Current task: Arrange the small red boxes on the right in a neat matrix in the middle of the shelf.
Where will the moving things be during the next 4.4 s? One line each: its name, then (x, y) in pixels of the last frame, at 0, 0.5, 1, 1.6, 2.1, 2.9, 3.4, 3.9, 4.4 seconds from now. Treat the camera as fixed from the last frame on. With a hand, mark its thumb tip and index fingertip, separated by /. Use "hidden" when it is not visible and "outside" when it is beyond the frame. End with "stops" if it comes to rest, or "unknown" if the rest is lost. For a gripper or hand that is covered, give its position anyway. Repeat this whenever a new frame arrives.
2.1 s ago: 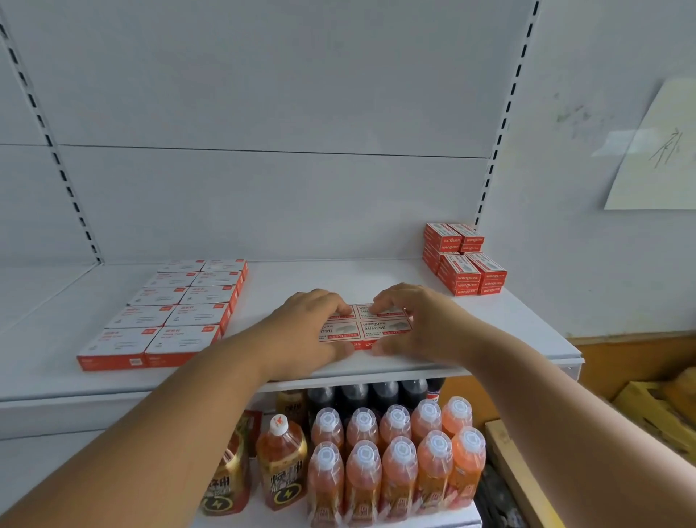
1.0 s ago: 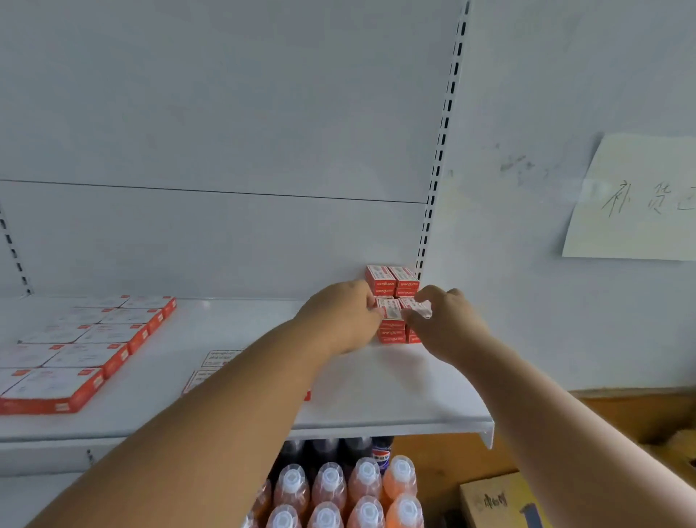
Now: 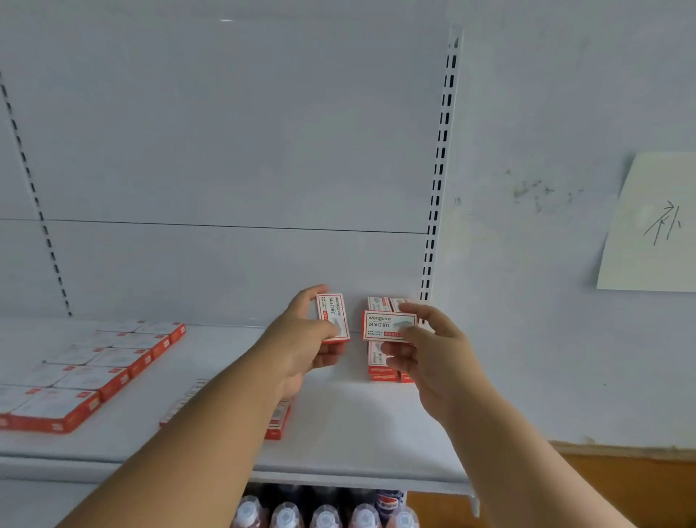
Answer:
small red staple box: (333, 317) (202, 328) (209, 328) (209, 313) (216, 339) (233, 369) stops
small red staple box: (389, 326) (263, 341) (250, 371) (250, 371) (250, 371) (262, 371) (269, 372) stops
small red staple box: (380, 357) (380, 357) (380, 357) (380, 357) (380, 357) (380, 357) (380, 357) (380, 357) (346, 342)
left hand: (332, 333)/(332, 289) (209, 325)/(188, 306) (218, 325)/(205, 307) (224, 315)/(222, 296) (211, 332)/(218, 323) (224, 354)/(234, 354) (222, 359)/(234, 360) (323, 349)/(329, 345) (381, 350)/(360, 364)
right hand: (402, 333)/(397, 309) (285, 346)/(278, 333) (280, 352)/(280, 344) (229, 315)/(233, 307) (258, 337)/(257, 331) (274, 361)/(274, 365) (285, 360)/(285, 365) (389, 349)/(393, 340) (426, 360)/(416, 342)

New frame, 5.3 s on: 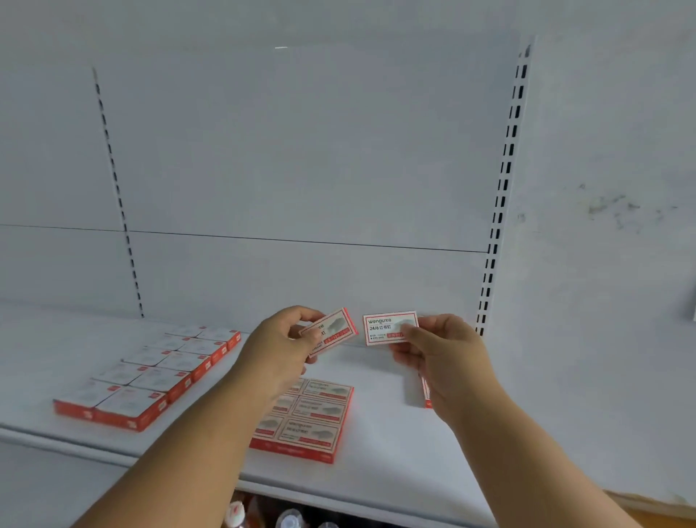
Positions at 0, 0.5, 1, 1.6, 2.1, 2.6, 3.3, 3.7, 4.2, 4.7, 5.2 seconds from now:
small red staple box: (329, 330) (292, 362) (296, 368) (293, 368) stops
small red staple box: (390, 328) (336, 366) (327, 371) (332, 373) stops
small red staple box: (435, 395) (435, 395) (435, 395) (434, 391) (434, 389) (429, 376) (330, 331) (297, 336) (305, 353) (307, 355) hidden
small red staple box: (465, 398) (465, 398) (465, 398) (465, 398) (453, 388) (465, 380) (387, 335) (334, 338) (343, 357) (340, 344) (315, 338)
left hand: (316, 325)/(326, 313) (277, 351)/(290, 346) (281, 359)/(289, 353) (294, 345)/(301, 330) (440, 402)/(422, 383) (432, 385)/(423, 364) (311, 331)/(320, 316) (286, 325)/(297, 322) (286, 337)/(295, 336) (291, 337)/(300, 336) (315, 331)/(328, 312)
right hand: (402, 329)/(409, 327) (354, 363)/(355, 355) (338, 366)/(345, 378) (364, 351)/(372, 343) (458, 393)/(460, 392) (466, 407)/(465, 383) (390, 352)/(385, 332) (348, 333)/(345, 329) (359, 351)/(363, 357) (359, 341)/(360, 335) (323, 329)/(323, 309)

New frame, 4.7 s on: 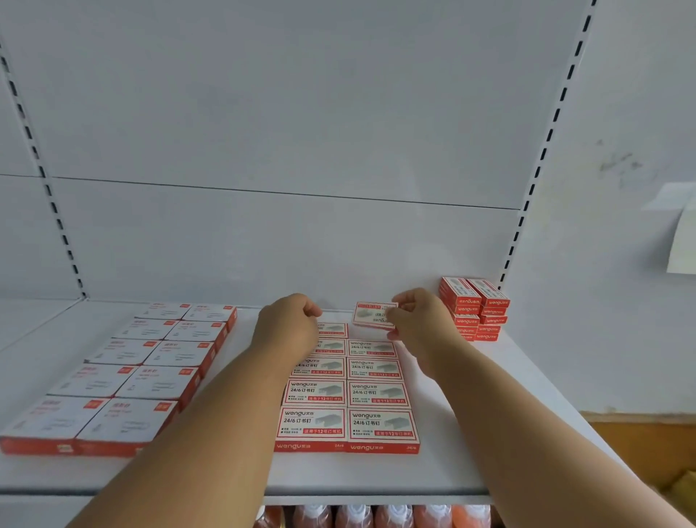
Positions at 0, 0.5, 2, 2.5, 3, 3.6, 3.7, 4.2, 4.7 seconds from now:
small red staple box: (375, 316) (362, 312) (362, 332) (381, 334) hidden hidden hidden hidden hidden
small red staple box: (460, 288) (460, 288) (460, 288) (461, 288) (461, 288) (458, 274) (457, 264) (391, 323) (319, 403)
small red staple box: (488, 291) (488, 291) (488, 291) (485, 290) (481, 289) (490, 276) (500, 272) (451, 327) (374, 402)
left hand: (310, 311)/(319, 309) (352, 303)/(361, 281) (316, 320)/(310, 314) (384, 292)/(381, 284) (462, 277)/(440, 296) (444, 281)/(450, 282) (442, 273)/(449, 267) (365, 305)/(380, 305) (289, 368)/(299, 362)
right hand: (392, 310)/(391, 303) (364, 301)/(361, 277) (384, 321)/(386, 326) (455, 281)/(446, 285) (498, 288)/(490, 290) (505, 300)/(497, 292) (508, 290)/(498, 281) (451, 325)/(458, 308) (384, 391)/(384, 384)

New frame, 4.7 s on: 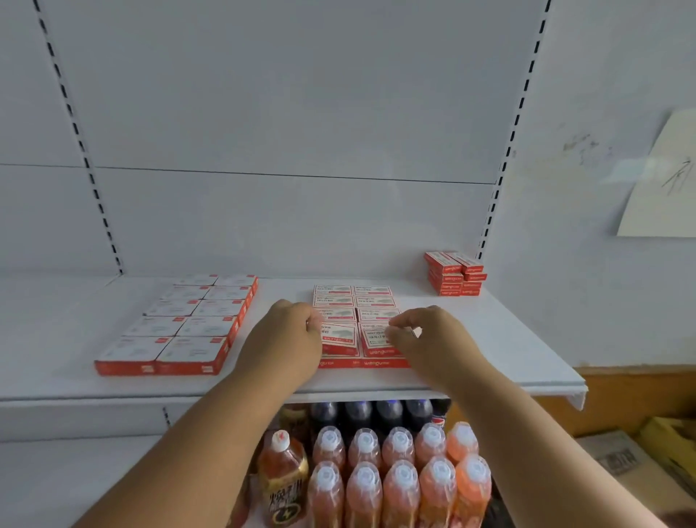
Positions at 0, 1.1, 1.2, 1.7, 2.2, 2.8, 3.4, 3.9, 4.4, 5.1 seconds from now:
small red staple box: (443, 260) (443, 260) (443, 260) (443, 260) (443, 260) (446, 262) (422, 229) (350, 258) (335, 320) (345, 322)
small red staple box: (467, 261) (467, 261) (467, 261) (467, 261) (467, 261) (467, 262) (470, 236) (414, 266) (387, 316) (375, 323)
left hand: (314, 308)/(319, 308) (345, 346)/(341, 310) (346, 347)/(342, 311) (361, 350)/(354, 315) (439, 300)/(434, 280) (455, 262)/(453, 268) (423, 240)/(422, 225) (333, 247)/(344, 243) (312, 299)/(324, 303) (346, 306)/(348, 297)
right hand: (388, 325)/(387, 322) (382, 354)/(379, 333) (382, 354)/(378, 334) (382, 352)/(379, 338) (468, 292)/(461, 290) (489, 271)/(477, 268) (486, 248)/(490, 233) (436, 270)/(432, 251) (413, 307)/(410, 317) (384, 312)/(393, 323)

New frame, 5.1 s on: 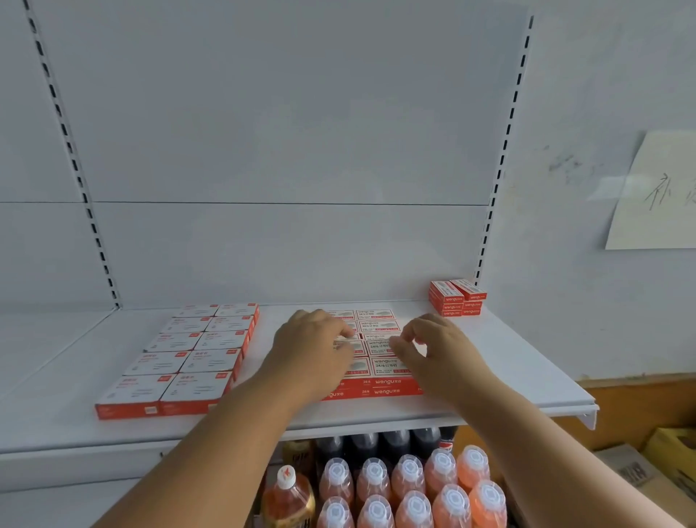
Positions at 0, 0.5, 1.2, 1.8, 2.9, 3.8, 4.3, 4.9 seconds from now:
small red staple box: (446, 290) (446, 290) (446, 290) hidden (335, 317) (343, 331) stops
small red staple box: (469, 288) (469, 288) (481, 285) (480, 281) (385, 314) (382, 329) stops
left hand: (353, 332)/(354, 323) (385, 374)/(371, 332) (440, 302)/(439, 298) (444, 294)/(440, 305) (319, 305)/(322, 307) (328, 320)/(319, 325) (332, 324)/(316, 324) (337, 319)/(327, 321)
right hand: (391, 337)/(401, 348) (398, 380)/(394, 351) (476, 285)/(477, 280) (482, 290)/(486, 295) (399, 302)/(395, 306) (400, 326)/(399, 342) (400, 318)/(395, 328) (397, 320)/(392, 325)

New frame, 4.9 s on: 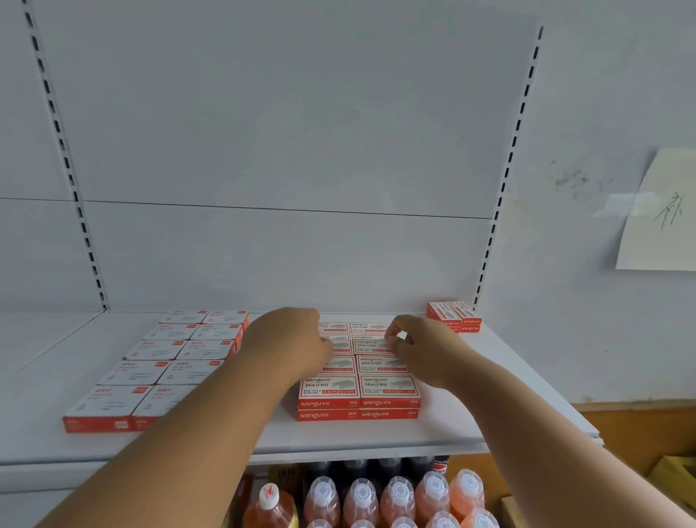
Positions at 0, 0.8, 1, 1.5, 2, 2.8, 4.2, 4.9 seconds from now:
small red staple box: (443, 311) (449, 312) (446, 313) (450, 311) (425, 270) (331, 330) (376, 324) (376, 324)
small red staple box: (465, 311) (470, 310) (471, 309) (475, 305) (464, 275) (374, 330) hidden hidden
small red staple box: hidden hidden hidden hidden (448, 318) (448, 318) (448, 320) (442, 295)
left hand: (327, 333)/(317, 334) (442, 304)/(435, 316) (448, 308)/(434, 323) (452, 314)/(437, 323) (411, 282)/(411, 273) (320, 325)/(322, 326) (446, 317)/(427, 320) (423, 298)/(436, 287)
right hand: (391, 335)/(386, 341) (468, 311)/(490, 320) (472, 313)/(494, 321) (475, 313)/(491, 318) (469, 280)/(464, 274) (388, 327)/(392, 332) (473, 323)/(472, 322) (473, 323)/(464, 308)

